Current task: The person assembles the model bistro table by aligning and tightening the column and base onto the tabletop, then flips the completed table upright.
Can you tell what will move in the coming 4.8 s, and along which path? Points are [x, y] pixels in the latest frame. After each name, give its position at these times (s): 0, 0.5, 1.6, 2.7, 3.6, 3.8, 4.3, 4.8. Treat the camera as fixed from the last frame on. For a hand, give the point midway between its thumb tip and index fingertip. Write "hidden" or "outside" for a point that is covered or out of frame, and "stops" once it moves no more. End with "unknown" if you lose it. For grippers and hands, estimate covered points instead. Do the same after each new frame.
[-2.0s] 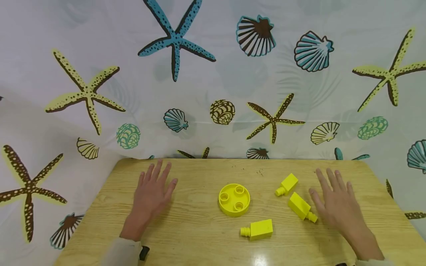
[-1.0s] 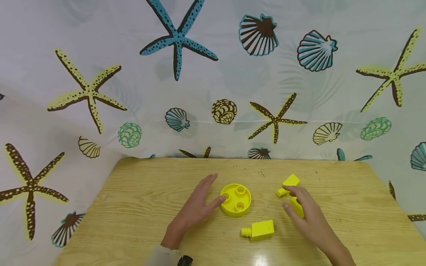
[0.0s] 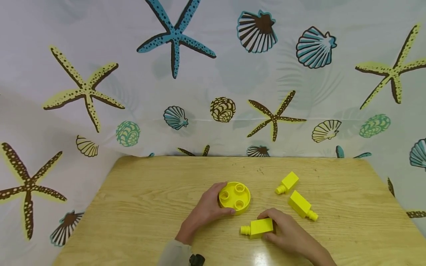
round yellow tabletop with three sockets: [234, 198] [234, 202] [238, 216] stops
yellow square leg with threaded tip: [258, 228] [261, 224] [259, 202] [254, 203] [251, 203] [250, 203] [249, 203] [247, 204]
left hand: [219, 190] [218, 194] [223, 204] stops
right hand: [243, 218] [245, 213] [247, 189] [242, 191] [238, 193] [239, 191] [235, 192] [234, 191]

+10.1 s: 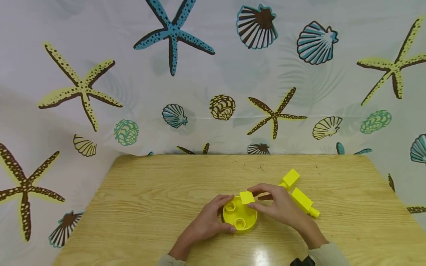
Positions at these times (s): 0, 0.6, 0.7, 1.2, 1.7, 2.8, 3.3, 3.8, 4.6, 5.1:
left hand: [223, 202] [223, 203] [223, 203] [223, 202] [223, 202] [223, 203] [224, 198] [240, 189] [245, 198] [241, 199]
right hand: [233, 192] [229, 188] [231, 187] [237, 186] [241, 189] [240, 190] [249, 186] [274, 183] [279, 190] [279, 184]

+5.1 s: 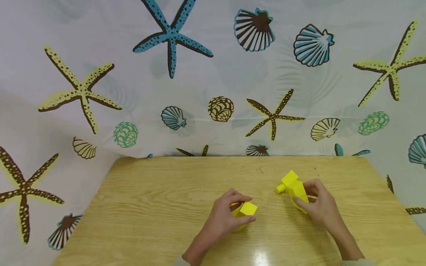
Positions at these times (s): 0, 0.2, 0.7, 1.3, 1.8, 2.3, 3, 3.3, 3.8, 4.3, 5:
round yellow tabletop with three sockets: [238, 211] [234, 210] [237, 203] [238, 202] [243, 205] stops
yellow square leg with threaded tip: [247, 211] [242, 211] [235, 208] [232, 205] stops
yellow square leg with threaded tip: [299, 196] [296, 196] [295, 198] [288, 195] [276, 194] [262, 199] [258, 203] [258, 203] [257, 205] stops
left hand: [239, 201] [233, 200] [225, 197] [223, 196] [220, 193] [221, 193] unknown
right hand: [278, 185] [274, 182] [274, 181] [273, 180] [264, 183] [252, 189] [246, 194] [247, 195] [242, 196] [246, 194] [244, 198]

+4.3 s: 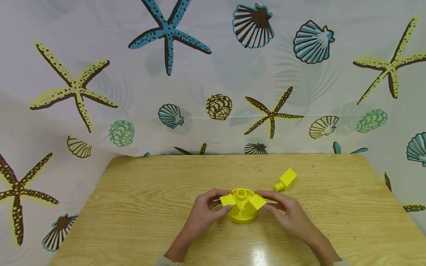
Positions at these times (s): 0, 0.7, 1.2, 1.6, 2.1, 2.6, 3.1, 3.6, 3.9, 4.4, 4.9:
right hand: [244, 192] [242, 197] [235, 195] [236, 194] [237, 192] [234, 189] [239, 188] [239, 189] [241, 191] [245, 193] [242, 197]

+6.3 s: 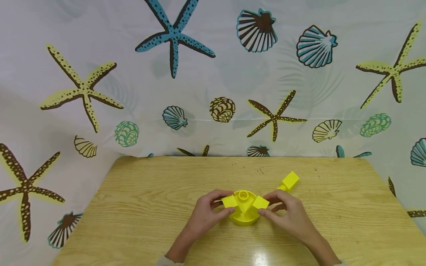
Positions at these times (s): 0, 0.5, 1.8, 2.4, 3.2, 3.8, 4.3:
yellow square leg with threaded tip: [232, 205] [233, 208] [228, 201] [228, 187] [229, 184] [237, 183] [240, 184]
yellow square leg with threaded tip: [258, 206] [258, 207] [256, 209] [242, 209] [236, 206] [232, 204] [231, 202]
yellow square leg with threaded tip: [290, 182] [290, 182] [287, 184] [287, 186] [285, 185] [280, 189] [276, 190]
left hand: [221, 193] [235, 197] [246, 199] [232, 198] [229, 198] [222, 195] [220, 192]
right hand: [245, 197] [264, 184] [273, 176] [273, 178] [272, 174] [269, 178] [266, 179]

